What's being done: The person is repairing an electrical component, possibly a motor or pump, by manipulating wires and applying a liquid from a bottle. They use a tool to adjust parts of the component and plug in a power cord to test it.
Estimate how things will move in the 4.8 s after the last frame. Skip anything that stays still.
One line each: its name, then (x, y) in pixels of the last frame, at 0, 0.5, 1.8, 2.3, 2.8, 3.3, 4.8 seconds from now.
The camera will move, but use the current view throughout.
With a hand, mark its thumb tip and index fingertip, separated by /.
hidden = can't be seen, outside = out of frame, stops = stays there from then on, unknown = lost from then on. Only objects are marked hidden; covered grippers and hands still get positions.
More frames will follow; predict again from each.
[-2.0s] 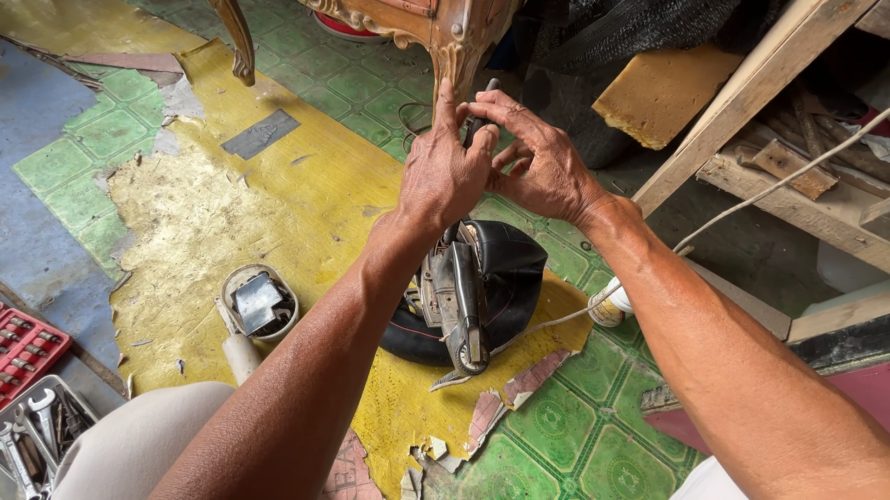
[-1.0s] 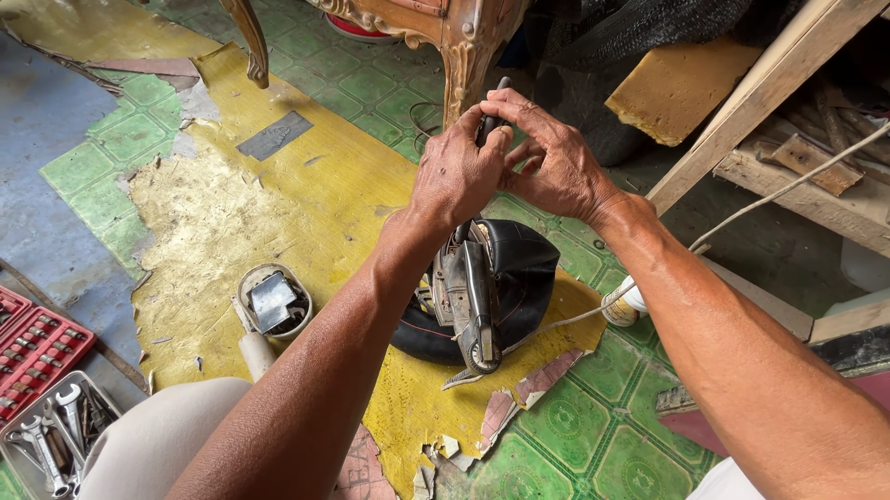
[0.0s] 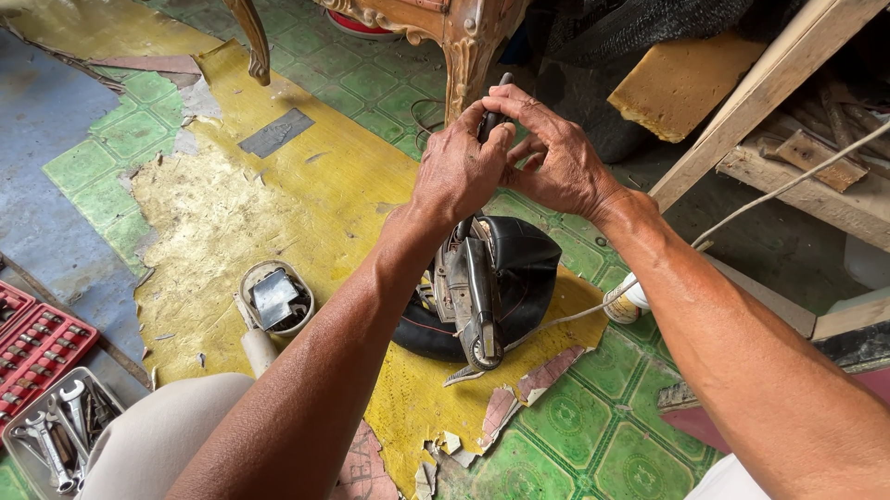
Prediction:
left hand: (507, 128)/(484, 103) (507, 128)/(484, 101) (508, 101)/(465, 83) (498, 97)/(465, 73) (498, 93)/(498, 94) (499, 96)/(499, 105) (500, 98)/(498, 104)
right hand: (493, 180)/(485, 104) (492, 178)/(486, 104) (492, 143)/(491, 85) (484, 116)/(498, 113) (485, 109)/(496, 109) (483, 109)/(495, 113) (475, 112)/(496, 105)

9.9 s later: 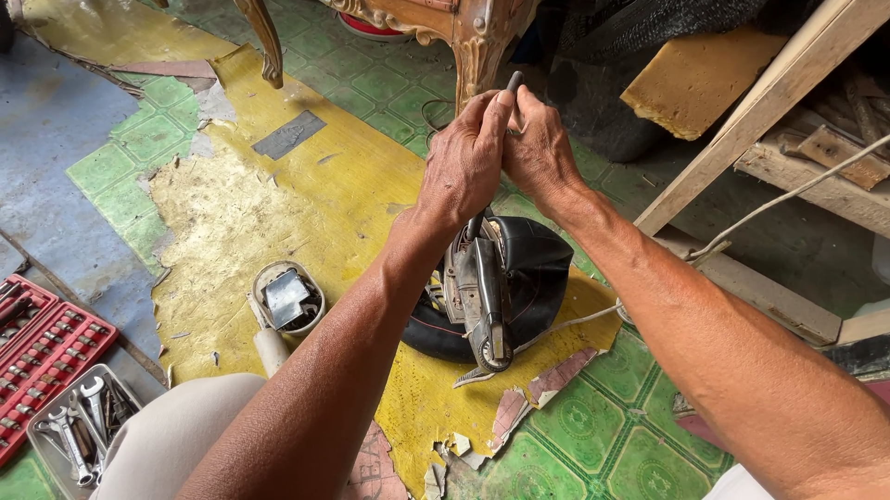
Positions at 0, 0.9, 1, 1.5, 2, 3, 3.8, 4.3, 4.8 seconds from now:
white squeeze bottle with red cap: hidden hidden hidden (683, 270) (669, 279) (648, 292) (671, 305) (619, 256) (610, 237)
dark metal rod: (499, 129) (499, 131) (499, 130) (498, 130) (497, 131) (496, 138) (502, 138) (510, 135) (520, 134)
left hand: (504, 95)/(502, 99) (506, 95)/(503, 110) (505, 96)/(503, 105) (506, 98)/(503, 106) (501, 96)/(463, 75) (505, 111)/(494, 104) (513, 114)/(501, 105) (520, 119)/(512, 116) (531, 114)/(527, 106)
right hand: (485, 116)/(498, 116) (492, 101)/(502, 109) (495, 99)/(503, 107) (493, 106)/(504, 107) (497, 100)/(495, 118) (623, 299)/(630, 304) (641, 309)/(668, 304) (621, 295)/(626, 238) (634, 265)/(620, 226)

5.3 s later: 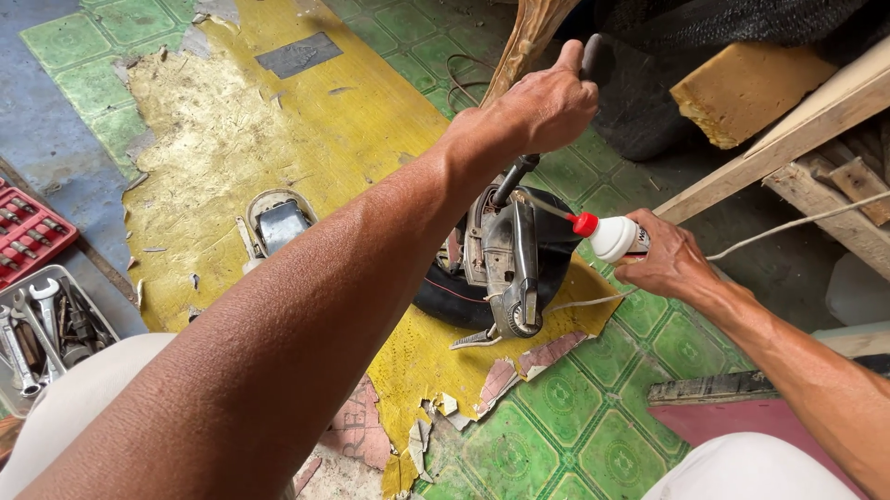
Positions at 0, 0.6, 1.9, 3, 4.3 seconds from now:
white squeeze bottle with red cap: (622, 239) (637, 198) (608, 234) stops
dark metal rod: (560, 107) (548, 103) (546, 109) (498, 195) (498, 194)
left hand: (579, 88)/(573, 77) (576, 80)/(559, 65) (570, 90)/(574, 42) (566, 113)/(574, 115) (567, 116)/(571, 117)
right hand: (621, 272)/(625, 229) (607, 215)/(626, 191) (593, 236)/(615, 224) (551, 11)/(512, 54) (546, 19)/(513, 58)

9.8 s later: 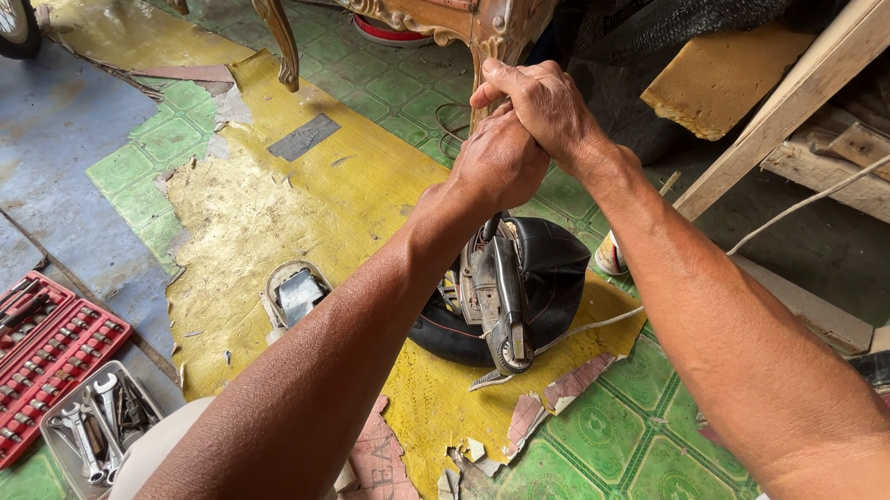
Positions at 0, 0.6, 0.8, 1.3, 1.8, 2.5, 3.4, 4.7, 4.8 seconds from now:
right hand: (490, 66)/(477, 105) (490, 66)/(478, 105) (490, 67)/(476, 100) (478, 83)/(467, 114) (475, 81)/(470, 114) (487, 85)/(482, 104) (480, 73)/(468, 105) stops

